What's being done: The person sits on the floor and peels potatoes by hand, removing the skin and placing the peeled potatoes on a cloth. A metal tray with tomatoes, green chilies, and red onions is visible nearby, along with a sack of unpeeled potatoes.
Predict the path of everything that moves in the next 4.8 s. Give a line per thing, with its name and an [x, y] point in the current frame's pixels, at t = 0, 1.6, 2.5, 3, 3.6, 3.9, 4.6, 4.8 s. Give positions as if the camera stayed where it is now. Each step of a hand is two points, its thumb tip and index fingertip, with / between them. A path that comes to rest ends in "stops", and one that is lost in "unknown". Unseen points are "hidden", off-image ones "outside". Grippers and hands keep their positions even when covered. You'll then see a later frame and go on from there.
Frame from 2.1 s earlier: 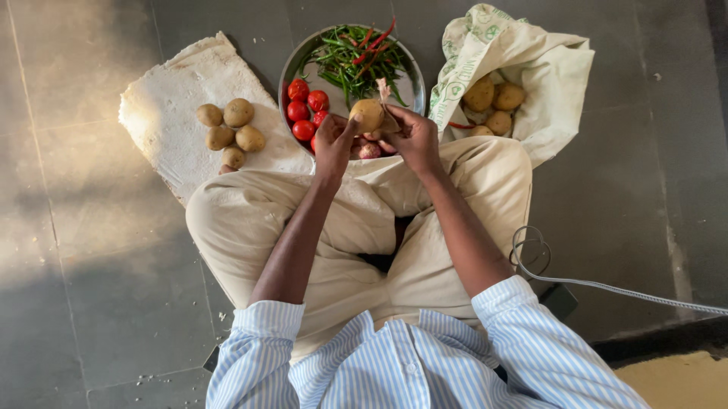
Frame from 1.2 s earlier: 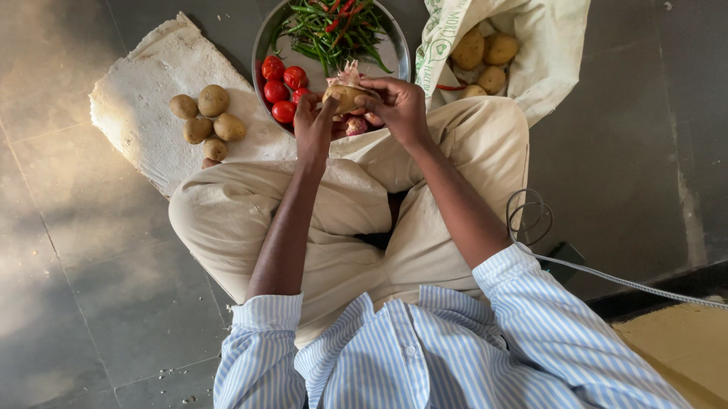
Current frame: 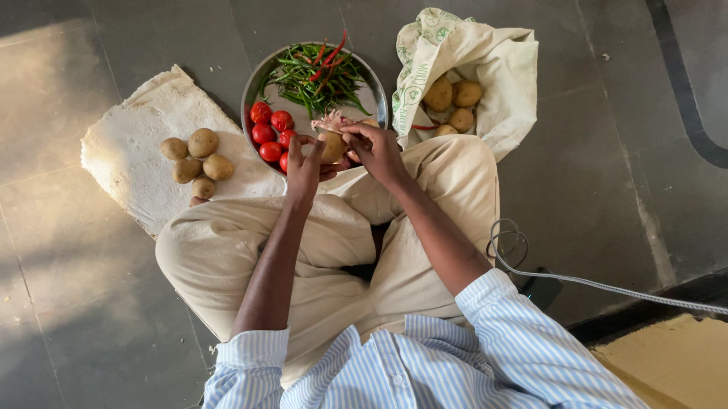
oval brown potato: [331, 147] [448, 87] [465, 100] [476, 109] stops
large brown potato: [202, 143] [202, 143] [202, 143] [268, 141] [359, 137] [369, 161] [344, 153] [343, 157]
small red-and-white striped rag: [333, 122] [465, 85] [408, 93] [402, 107] [383, 131] [374, 139] [359, 133] [352, 133]
left hand: [321, 139]/[315, 140] [351, 154]/[344, 146] [223, 96]/[202, 85] [229, 147]/[205, 133] [358, 153]/[352, 120] [371, 173]/[363, 145] [348, 163]/[334, 141] [349, 163]/[337, 141]
right hand: [346, 138]/[342, 127] [474, 80]/[477, 76] [423, 99]/[424, 92] [414, 108]/[409, 104] [397, 139]/[393, 123] [384, 161]/[374, 146] [358, 154]/[350, 147] [359, 153]/[354, 141]

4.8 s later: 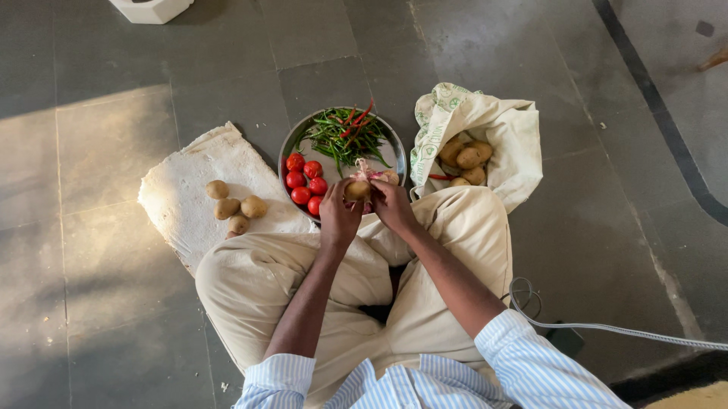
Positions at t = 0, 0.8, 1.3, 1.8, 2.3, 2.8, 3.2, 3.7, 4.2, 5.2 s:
left hand: [362, 197]/[352, 178] [357, 185]/[343, 174] [347, 180]/[343, 180] [350, 179]/[348, 195] [346, 181]/[344, 177] [348, 181]/[332, 178] [348, 183]/[333, 182] [350, 190]/[334, 185] [347, 180]/[346, 191] [348, 179]/[348, 193]
right hand: [371, 192]/[366, 181] [368, 192]/[363, 170] [354, 198]/[357, 168] [356, 199]/[358, 177] [353, 204]/[360, 171] [366, 189]/[367, 180] [354, 200]/[354, 183] [350, 215]/[350, 193] [361, 190]/[362, 182] [367, 182]/[364, 178]

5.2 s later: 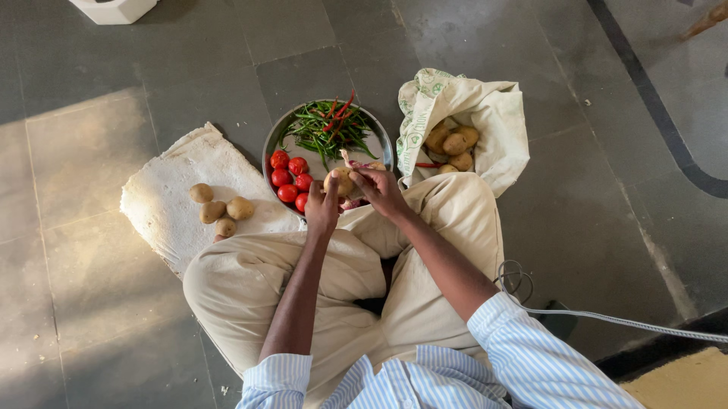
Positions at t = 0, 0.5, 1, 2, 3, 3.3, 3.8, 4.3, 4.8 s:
large brown potato: [340, 182] [341, 183] [328, 180] [332, 173] [334, 175] [332, 173] [330, 176] [338, 175] [324, 177]
small red-and-white striped rag: [351, 165] [336, 165] [343, 172] [343, 160] [349, 160] [346, 160] [333, 164] [343, 161] [341, 172]
left hand: [334, 175]/[335, 190] [327, 177]/[337, 179] [320, 176]/[319, 180] [339, 181]/[324, 162] [345, 177]/[324, 165] [340, 178]/[321, 158] [332, 174]/[318, 171] [339, 175]/[324, 181] [335, 177]/[310, 169]
right hand: [354, 177]/[350, 172] [336, 199]/[341, 164] [355, 179]/[344, 164] [352, 175]/[344, 165] [352, 174]/[342, 168] [354, 177]/[345, 169] [335, 192]/[337, 163] [353, 173]/[347, 159] [350, 190]/[345, 175]

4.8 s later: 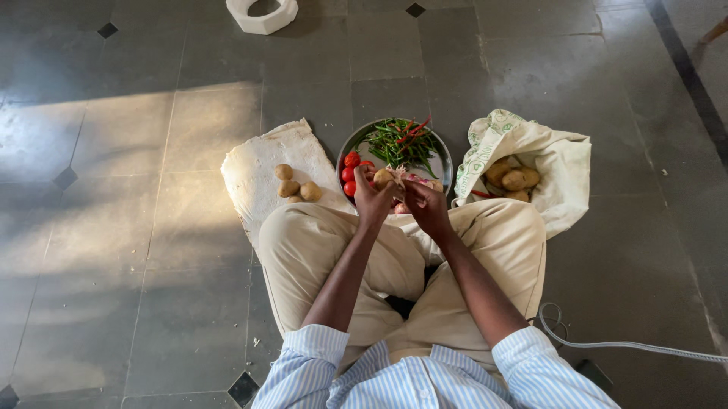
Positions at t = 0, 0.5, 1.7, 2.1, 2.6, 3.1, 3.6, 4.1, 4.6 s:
large brown potato: [384, 178] [397, 193] [402, 188] [395, 182] [392, 195] [391, 188] [388, 194] stops
small red-and-white striped rag: [400, 177] [414, 186] [413, 177] [412, 183] [397, 178] [411, 174] [404, 184] [396, 186] [405, 184]
left hand: [394, 180]/[375, 168] [403, 199]/[390, 184] [402, 197]/[396, 177] [399, 192]/[387, 180] [383, 187]/[387, 189] [388, 185]/[378, 193] [392, 188]/[379, 187] [391, 191]/[384, 189] [384, 188]/[390, 195]
right hand: [405, 195]/[403, 181] [413, 197]/[411, 188] [412, 197]/[409, 187] [414, 196]/[410, 188] [391, 207]/[398, 183] [392, 204]/[405, 176] [393, 205]/[401, 184] [389, 203]/[397, 185] [400, 191]/[404, 185]

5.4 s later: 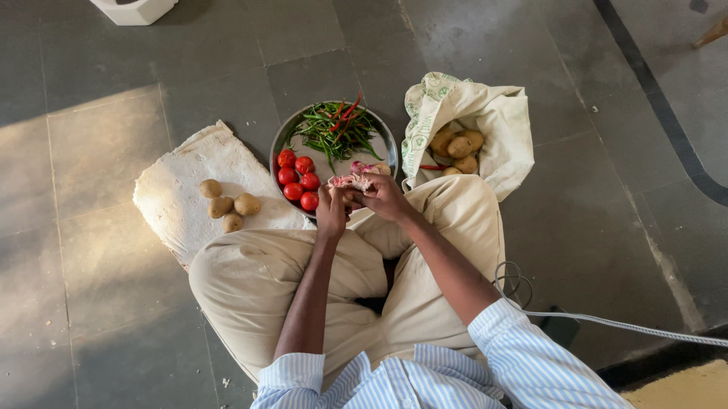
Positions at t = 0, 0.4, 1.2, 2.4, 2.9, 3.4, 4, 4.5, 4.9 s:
small red-and-white striped rag: [349, 182] [347, 187] [353, 183] [354, 177] [353, 176] [361, 172] [353, 170] [375, 162] [351, 172]
left hand: [337, 187]/[337, 186] [340, 187]/[339, 186] [342, 186]/[355, 199] [334, 187]/[337, 185] [346, 187]/[332, 185] [345, 187]/[332, 186] [333, 181]/[326, 185] [337, 182]/[332, 184] [336, 183]/[337, 189]
right hand: [356, 197]/[350, 187] [359, 195]/[346, 179] [357, 196]/[349, 173] [345, 203]/[344, 179] [348, 205]/[348, 169] [361, 183]/[355, 178] [354, 190]/[353, 186] [381, 162]/[374, 156] [350, 193]/[348, 177]

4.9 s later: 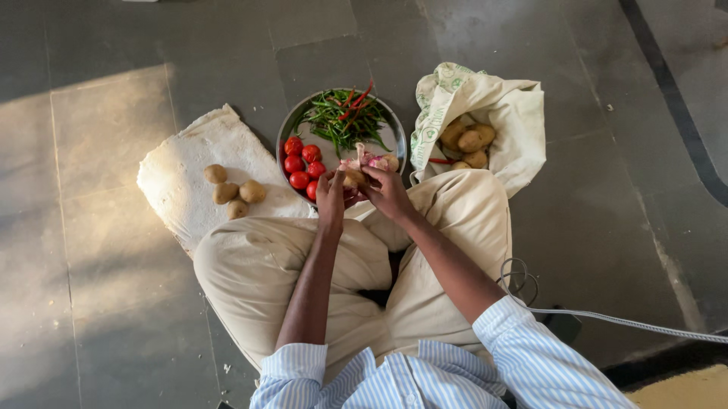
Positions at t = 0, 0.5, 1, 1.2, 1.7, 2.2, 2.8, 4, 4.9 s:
large brown potato: [351, 178] [357, 175] [430, 126] [475, 119] [430, 164] stops
round brown potato: [253, 192] [253, 192] [253, 192] [253, 192] [253, 192] [253, 192] [234, 175] [358, 176] [355, 173]
small red-and-white striped rag: [358, 160] [367, 159] [439, 108] [482, 104] [469, 119] [440, 137] [437, 141] [355, 160] [354, 155]
left hand: [343, 171]/[342, 177] [339, 167]/[350, 179] [356, 176]/[353, 174] [358, 179]/[354, 175] [362, 182]/[352, 173] [226, 164]/[215, 160] [262, 180]/[256, 176] [353, 173]/[353, 154] [351, 173]/[350, 152]
right hand: [357, 182]/[355, 166] [356, 185]/[358, 176] [432, 127]/[435, 125] [476, 119]/[481, 105] [478, 122]/[478, 115] [450, 128]/[449, 127] [448, 134]/[444, 129] [355, 191]/[358, 160] [351, 189]/[357, 156]

